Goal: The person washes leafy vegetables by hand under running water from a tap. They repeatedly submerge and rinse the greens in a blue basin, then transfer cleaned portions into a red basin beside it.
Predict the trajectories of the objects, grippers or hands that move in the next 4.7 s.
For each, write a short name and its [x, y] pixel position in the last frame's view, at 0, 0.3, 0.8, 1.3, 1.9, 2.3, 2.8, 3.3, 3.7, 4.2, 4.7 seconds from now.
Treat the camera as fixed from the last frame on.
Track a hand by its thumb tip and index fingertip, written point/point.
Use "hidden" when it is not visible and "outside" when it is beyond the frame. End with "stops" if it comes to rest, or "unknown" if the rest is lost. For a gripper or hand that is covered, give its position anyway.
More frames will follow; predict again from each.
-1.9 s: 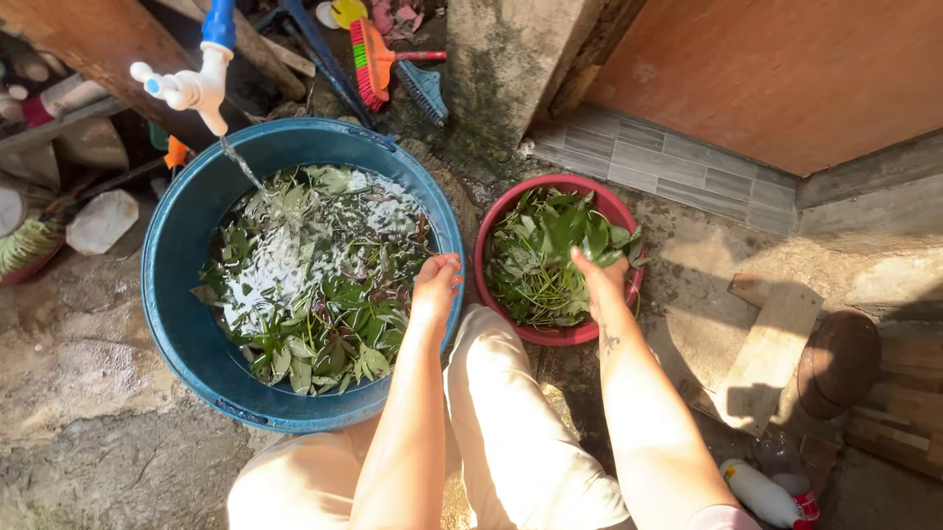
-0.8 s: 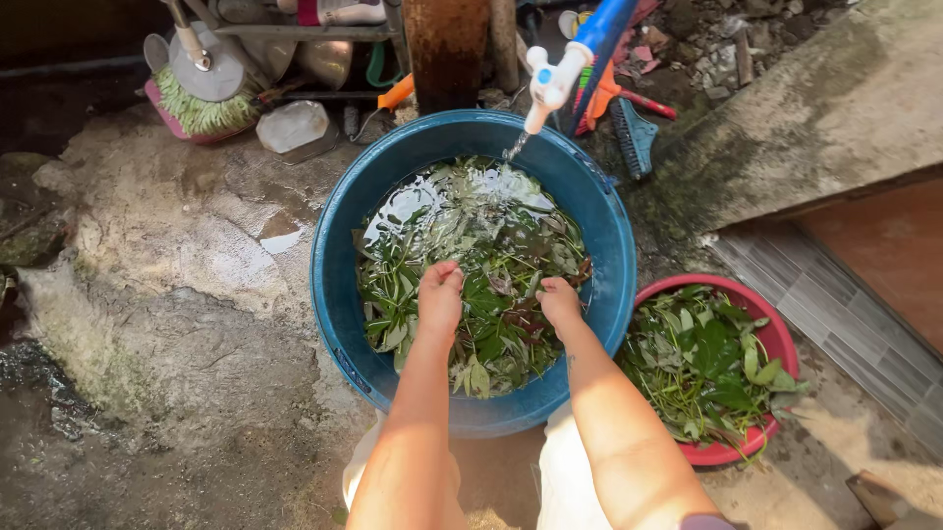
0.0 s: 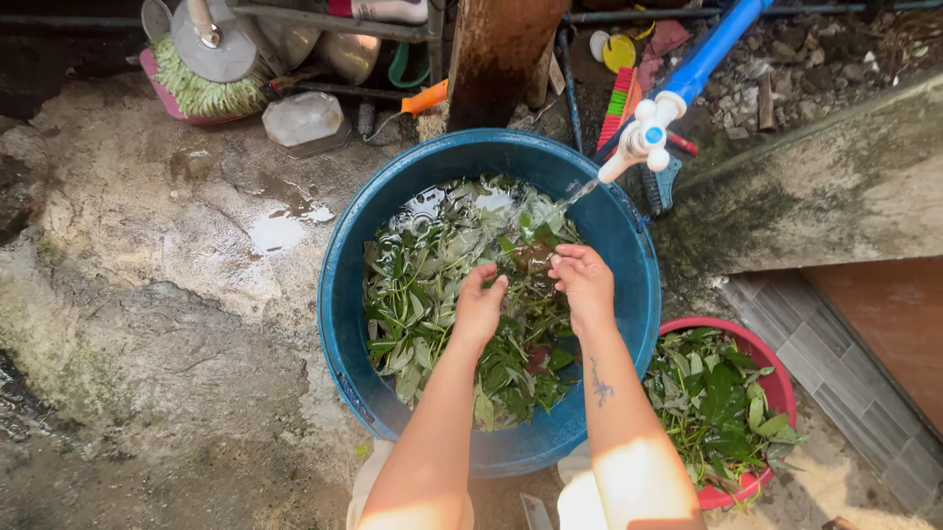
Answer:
bunch of leafy greens: [533, 265] [517, 253] [510, 248] [520, 239] [527, 242] [535, 245] [525, 232] [519, 232] [516, 242] [497, 233] [518, 242]
left hand: [503, 280]/[495, 268] [516, 273]/[508, 255] [512, 258]/[515, 254] [524, 253]/[523, 243] [530, 255]/[538, 247] [513, 250]/[520, 237] [524, 251]/[498, 208] [515, 238]/[513, 226] [504, 236]/[516, 241] [491, 234]/[497, 238] [505, 261]/[519, 249]
right hand: [554, 262]/[557, 253] [535, 260]/[538, 245] [525, 252]/[525, 240] [533, 241]/[529, 251] [545, 237]/[540, 235] [566, 231]/[569, 229] [549, 235]/[545, 236] [525, 247]/[534, 239] [525, 249]/[527, 237] [525, 245]/[531, 231] [539, 240]/[542, 233]

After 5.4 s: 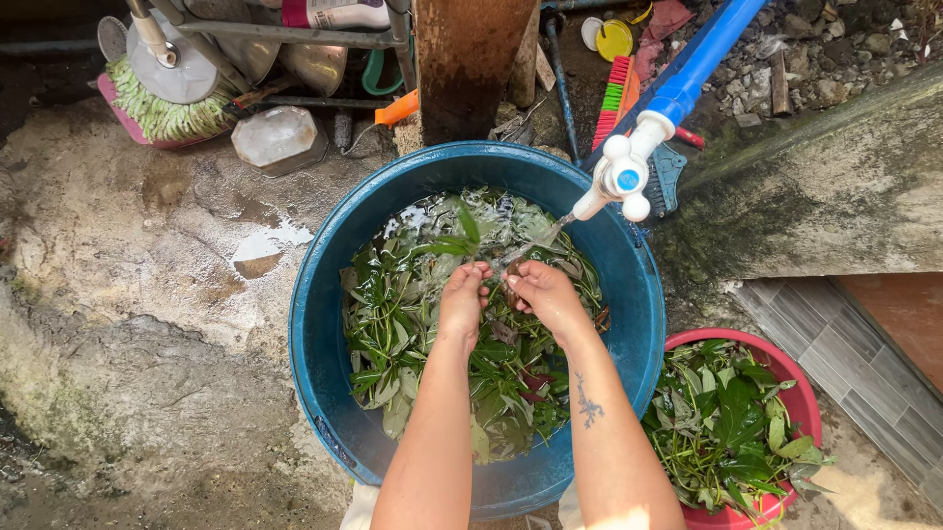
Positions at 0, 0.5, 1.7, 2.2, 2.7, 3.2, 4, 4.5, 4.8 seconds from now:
bunch of leafy greens: [474, 250] [487, 249] [469, 255] [438, 269] [427, 275] [436, 271] [481, 261] [477, 263] [489, 267]
left hand: [478, 270]/[487, 268] [488, 269]/[499, 276] [479, 260]/[491, 253] [450, 274]/[453, 280] [436, 267]/[444, 281] [469, 261]/[463, 266] [507, 282]/[497, 286] [502, 279]/[491, 281] [509, 306]/[503, 292]
right hand: [512, 278]/[508, 277] [546, 248]/[532, 252] [508, 281]/[503, 284] [516, 343]/[515, 325] [537, 291]/[524, 287] [526, 286]/[520, 282] [514, 272]/[508, 276] [511, 271]/[502, 271] [512, 274]/[510, 264]

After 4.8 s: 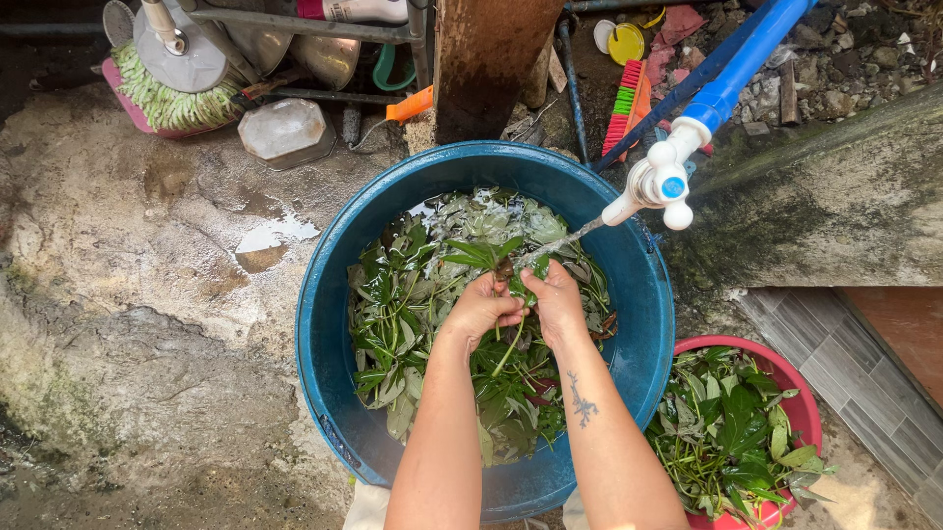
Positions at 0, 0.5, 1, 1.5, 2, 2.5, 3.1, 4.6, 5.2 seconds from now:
bunch of leafy greens: [501, 264] [501, 262] [469, 256] [489, 248] [438, 248] [431, 257] [471, 246] [493, 267] [503, 256]
left hand: [520, 303]/[514, 289] [523, 296]/[516, 282] [496, 261]/[485, 259] [513, 266]/[514, 276] [450, 260]/[461, 260] [452, 268]/[452, 272] [486, 254]/[497, 256] [506, 282]/[510, 295] [517, 271]/[515, 290]
right hand: [525, 270]/[523, 260] [549, 253]/[526, 252] [513, 272]/[508, 274] [519, 277]/[512, 259] [524, 296]/[525, 281] [531, 276]/[531, 272] [512, 293]/[509, 283] [533, 256]/[525, 275] [530, 253]/[525, 259]

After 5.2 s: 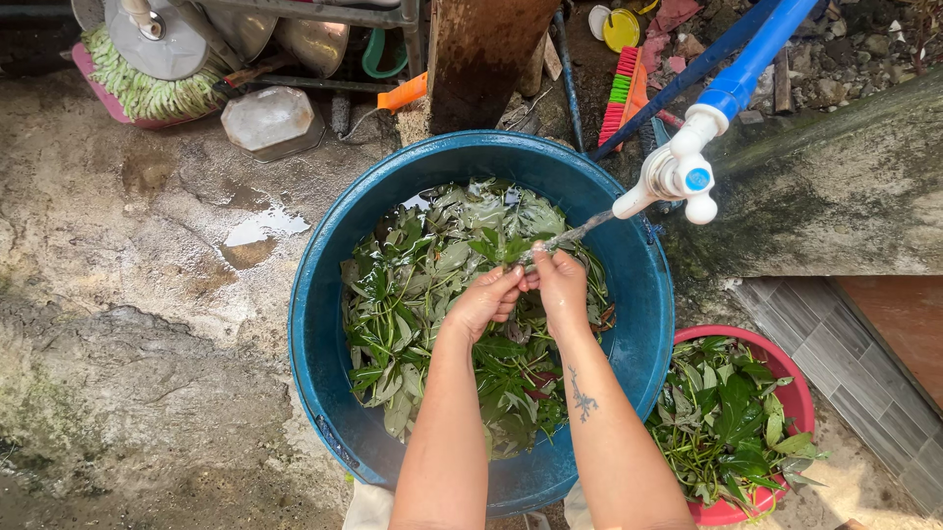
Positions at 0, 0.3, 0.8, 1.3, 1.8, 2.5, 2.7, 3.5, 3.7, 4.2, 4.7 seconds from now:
bunch of leafy greens: [505, 253] [508, 259] [520, 251] [532, 240] [543, 236] [517, 250] [526, 268] [686, 340] [758, 391] [735, 403] hidden
left hand: [520, 268]/[518, 288] [527, 303]/[532, 299] [508, 287]/[508, 290] [492, 252]/[494, 244] [477, 245]/[473, 238] [476, 263]/[475, 259] [486, 287]/[486, 284] [540, 360]/[534, 359] [578, 379]/[575, 377] [593, 420]/[587, 410] [503, 366]/[501, 361]
right hand: [533, 250]/[528, 256] [530, 254]/[524, 241] [520, 266]/[536, 230] [544, 251]/[546, 239] [547, 248]/[551, 237] [524, 264]/[535, 248] [527, 277]/[540, 260] [680, 350]/[702, 337] [756, 394]/[773, 389] [729, 413]/[748, 408] [591, 330]/[589, 320]

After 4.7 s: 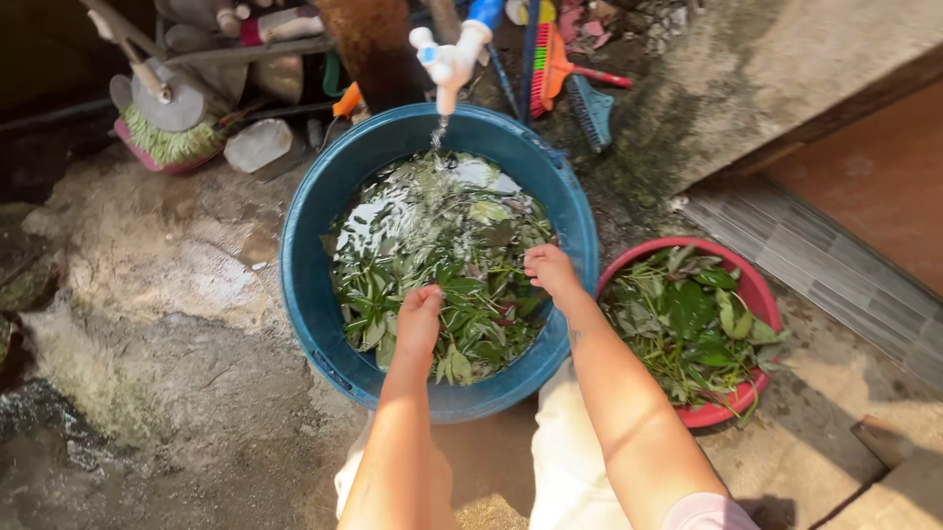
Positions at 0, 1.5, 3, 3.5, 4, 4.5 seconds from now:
bunch of broad green leaves: hidden [450, 233] [426, 191] [429, 192] [415, 201] [413, 210]
left hand: [438, 291]/[440, 290] [433, 243]/[423, 221] [427, 216]/[422, 192] [418, 211]/[442, 209] [416, 207]/[422, 201] [382, 216]/[418, 205]
right hand: [528, 260]/[529, 254] [461, 230]/[461, 218] [436, 208]/[432, 189] [440, 209]/[430, 186] [442, 220]/[430, 200] [439, 212]/[440, 203]

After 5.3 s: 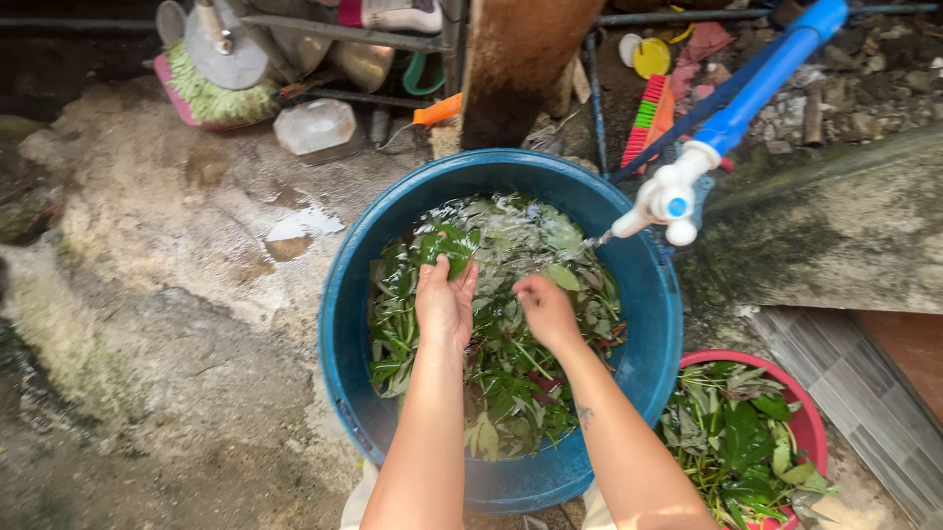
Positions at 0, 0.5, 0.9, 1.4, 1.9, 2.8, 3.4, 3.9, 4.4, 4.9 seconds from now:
bunch of broad green leaves: [449, 252] [435, 257] [461, 272] [503, 273] [518, 269] [512, 276] [519, 276] [508, 266] [495, 255] [486, 257]
left hand: [441, 256]/[445, 243] [424, 260]/[432, 247] [465, 266]/[470, 268] [507, 275]/[504, 274] [509, 271]/[516, 276] [515, 273]/[511, 273] [489, 271]/[511, 275] [514, 266]/[528, 263] [493, 256]/[505, 247] [480, 255]/[494, 246]
right hand: [520, 295]/[516, 289] [524, 348]/[515, 341] [548, 273]/[547, 254] [545, 286]/[544, 280] [542, 279]/[550, 268] [533, 264]/[532, 287] [546, 264]/[542, 261] [529, 281]/[531, 258] [536, 274]/[536, 262] [545, 363]/[536, 348]

